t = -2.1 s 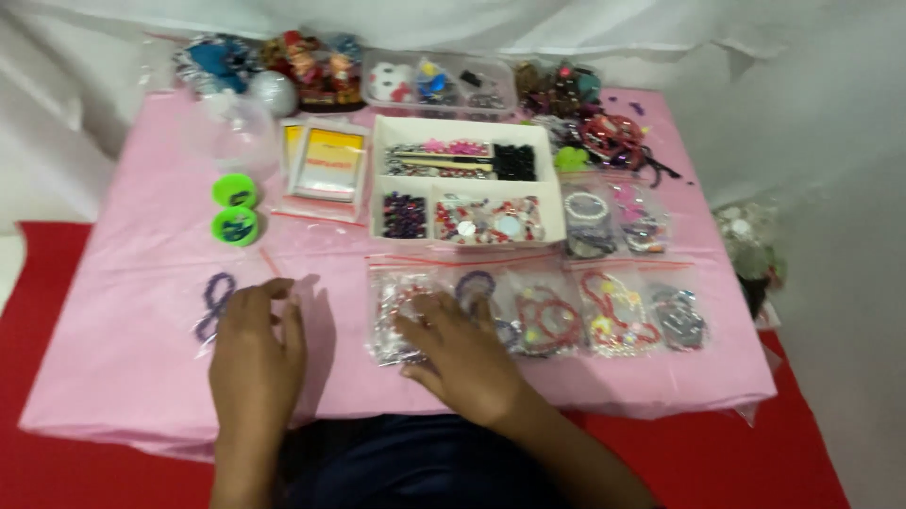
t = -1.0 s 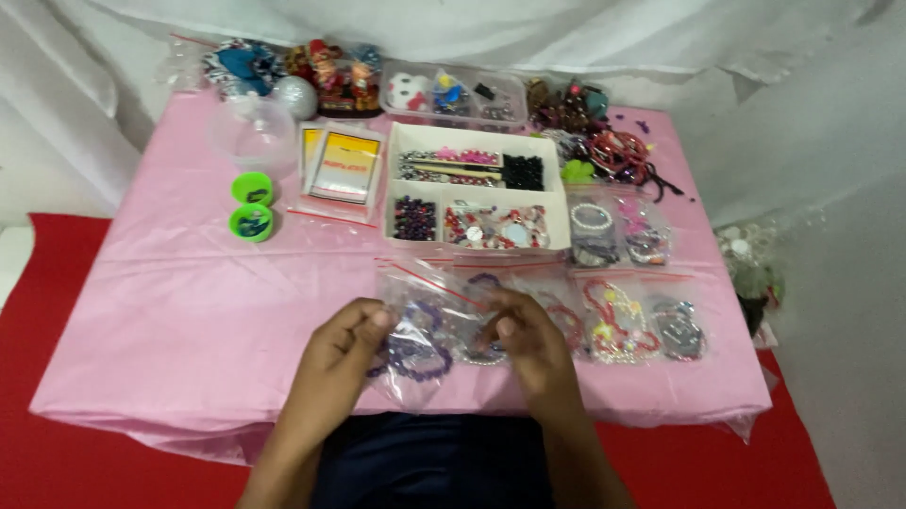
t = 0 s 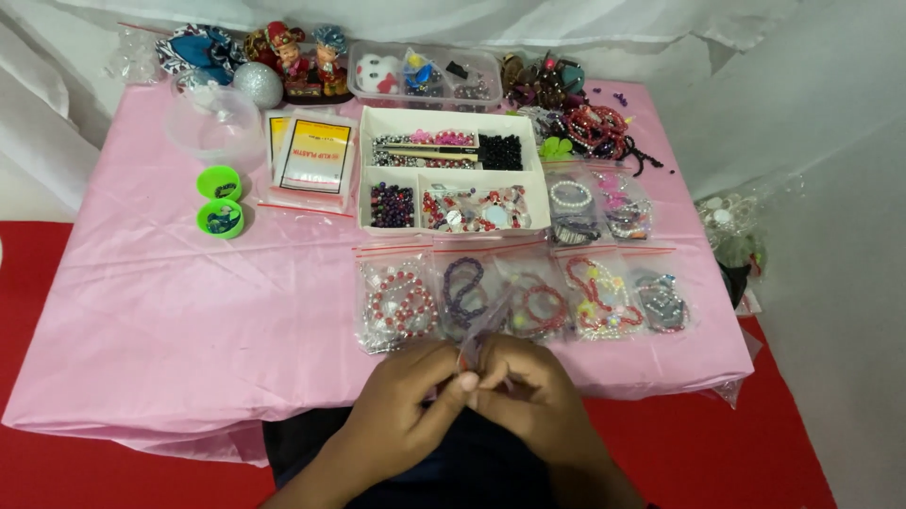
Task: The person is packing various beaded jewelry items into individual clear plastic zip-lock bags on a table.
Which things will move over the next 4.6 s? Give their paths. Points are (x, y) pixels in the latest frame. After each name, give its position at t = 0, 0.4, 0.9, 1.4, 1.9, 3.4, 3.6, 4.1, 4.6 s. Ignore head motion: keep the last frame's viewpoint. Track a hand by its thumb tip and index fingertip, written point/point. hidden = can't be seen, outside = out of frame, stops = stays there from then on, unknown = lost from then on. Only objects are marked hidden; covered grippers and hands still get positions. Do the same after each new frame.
clear zip-lock bag with red seal: (481, 328) (449, 330) (432, 326) (452, 343) (463, 352) (436, 336) (369, 308) (420, 337) (404, 330)
purple beaded bracelet: (476, 332) (451, 335) (403, 308) (416, 326) (427, 352) (451, 336) (493, 293) (495, 283) (463, 283)
left hand: (473, 378)/(452, 393) (454, 362)/(445, 383) (441, 369)/(412, 397) (473, 389)/(461, 378) (424, 359)/(431, 334) (370, 320)/(371, 325) (321, 294)/(309, 304) (429, 285)/(431, 235) (415, 269)/(428, 262)
right hand: (458, 390)/(493, 401) (471, 356)/(490, 376) (478, 365)/(444, 368) (466, 345)/(457, 314) (487, 349)/(473, 328) (504, 346)/(498, 356) (562, 288)/(545, 282) (529, 253)/(502, 268) (518, 278)/(496, 251)

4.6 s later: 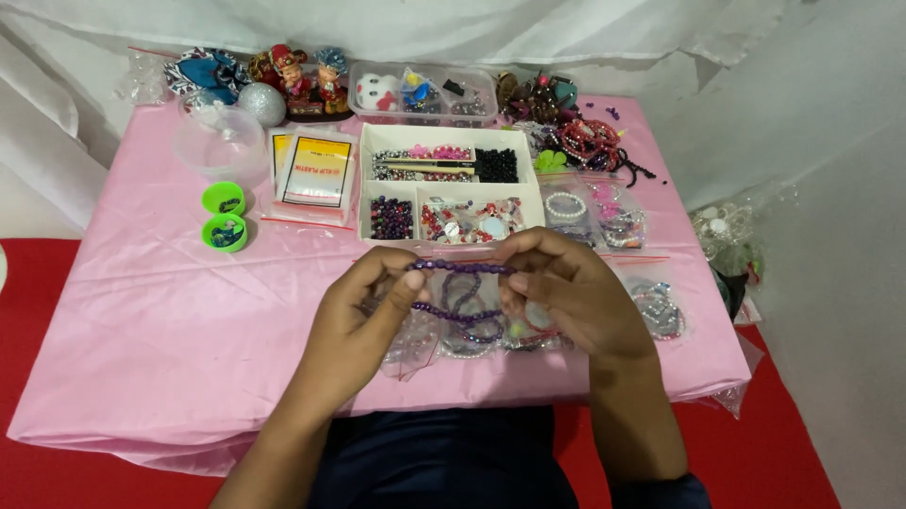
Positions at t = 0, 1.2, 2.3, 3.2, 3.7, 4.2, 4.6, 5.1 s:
clear zip-lock bag with red seal: (405, 332) (401, 305) (391, 288) (400, 271) stops
purple beaded bracelet: (462, 290) (479, 320) (499, 298) (487, 299) (476, 316) stops
left hand: (415, 277)/(428, 270) (427, 312)/(422, 274) (384, 267)/(366, 250) (417, 285)/(411, 263) (471, 307)/(460, 302) (471, 309)/(460, 303) (463, 306)/(464, 303) (457, 306)/(462, 304)
right hand: (514, 284)/(493, 260) (516, 293)/(510, 286) (524, 269)/(517, 264) (508, 266)/(503, 266) (486, 288)/(485, 285) (482, 289)/(478, 294) (483, 291)/(476, 299) (493, 290)/(481, 297)

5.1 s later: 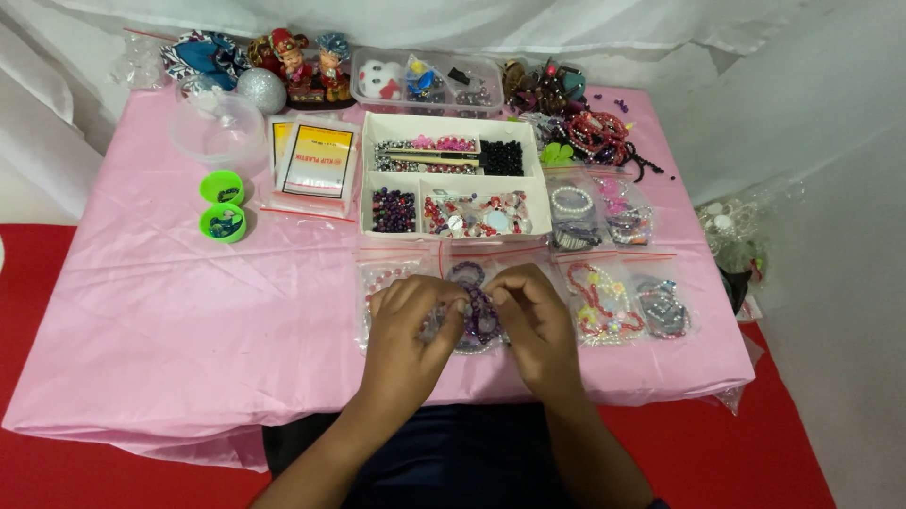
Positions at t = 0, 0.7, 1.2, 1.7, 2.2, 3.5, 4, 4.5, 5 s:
clear zip-lock bag with red seal: (402, 270) (402, 270) (402, 270) (402, 270) (403, 272) (482, 324) (456, 335) (429, 335) (429, 326)
purple beaded bracelet: (478, 314) (473, 316) (472, 316) (484, 317) (531, 293) (492, 268) (479, 278) (462, 283) (444, 308)
left hand: (462, 304)/(466, 301) (464, 308)/(468, 304) (460, 307)/(465, 307) (466, 310)/(468, 303) (431, 301)/(433, 256) (471, 317)/(474, 306) (472, 305)/(476, 291) (457, 290)/(468, 278) (452, 288)/(467, 276)
right hand: (499, 288)/(486, 295) (483, 307)/(483, 309) (483, 306)/(482, 303) (468, 335)/(481, 298) (567, 293)/(560, 278) (543, 228)/(533, 223) (527, 229)/(503, 210) (512, 234)/(479, 225) (475, 245)/(459, 218)

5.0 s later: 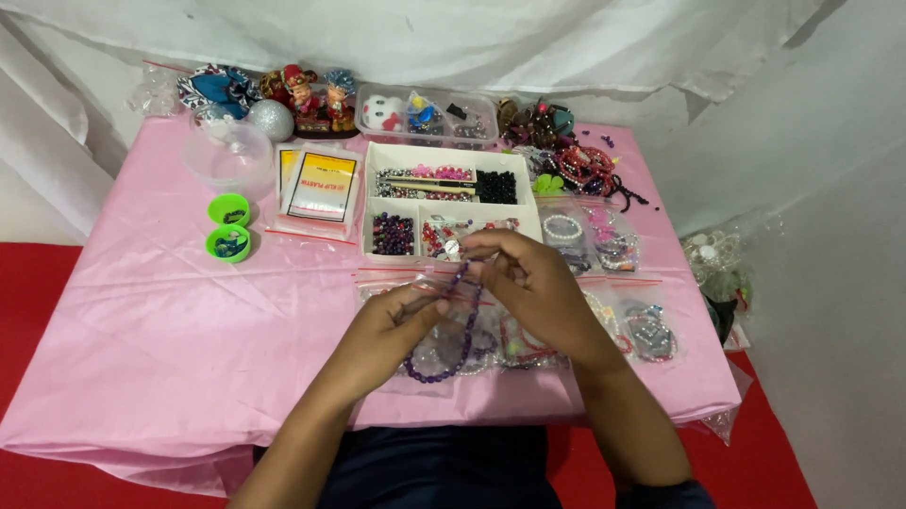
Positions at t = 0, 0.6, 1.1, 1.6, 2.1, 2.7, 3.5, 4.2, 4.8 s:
clear zip-lock bag with red seal: (436, 334) (438, 339) (449, 327) (441, 348) (442, 341) (464, 314) (448, 349) stops
purple beaded bracelet: (444, 325) (436, 348) (452, 337) (439, 361) (434, 367) (459, 328) (444, 362) (443, 354) (445, 355)
left hand: (452, 307)/(466, 296) (443, 310)/(453, 309) (434, 328)/(447, 315) (433, 326)/(447, 313) (418, 308)/(428, 305) (439, 337)/(436, 325) (432, 320)/(432, 313) (437, 328)/(439, 327) (442, 333)/(440, 330)
right hand: (475, 266)/(460, 241) (457, 321)/(443, 302) (484, 303)/(475, 299) (463, 345)/(459, 345) (474, 327)/(470, 311) (498, 292)/(499, 285) (469, 334)/(465, 329) (449, 333)/(448, 321) (452, 335)/(454, 333)

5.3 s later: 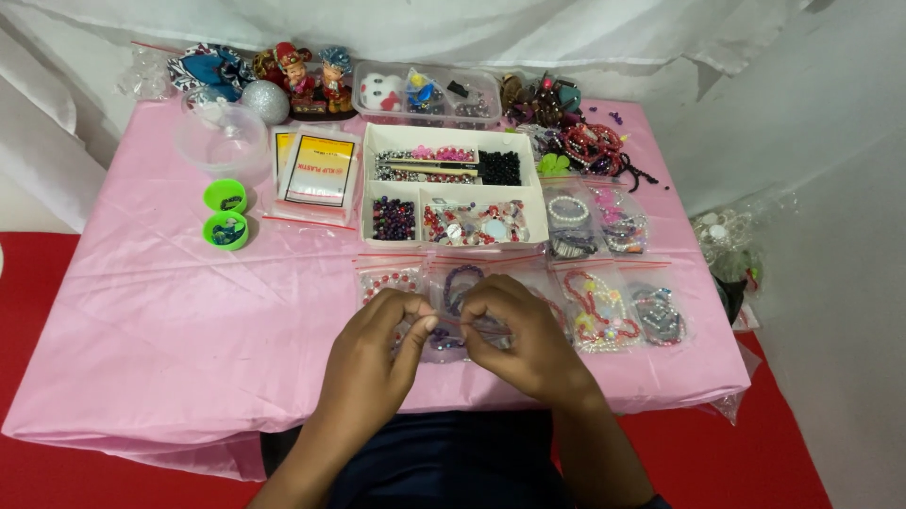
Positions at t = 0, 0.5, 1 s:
left hand: (429, 321)/(427, 317) (409, 307)/(408, 308) (407, 309)/(408, 307)
right hand: (463, 329)/(467, 329) (473, 315)/(477, 318) (484, 318)/(487, 321)

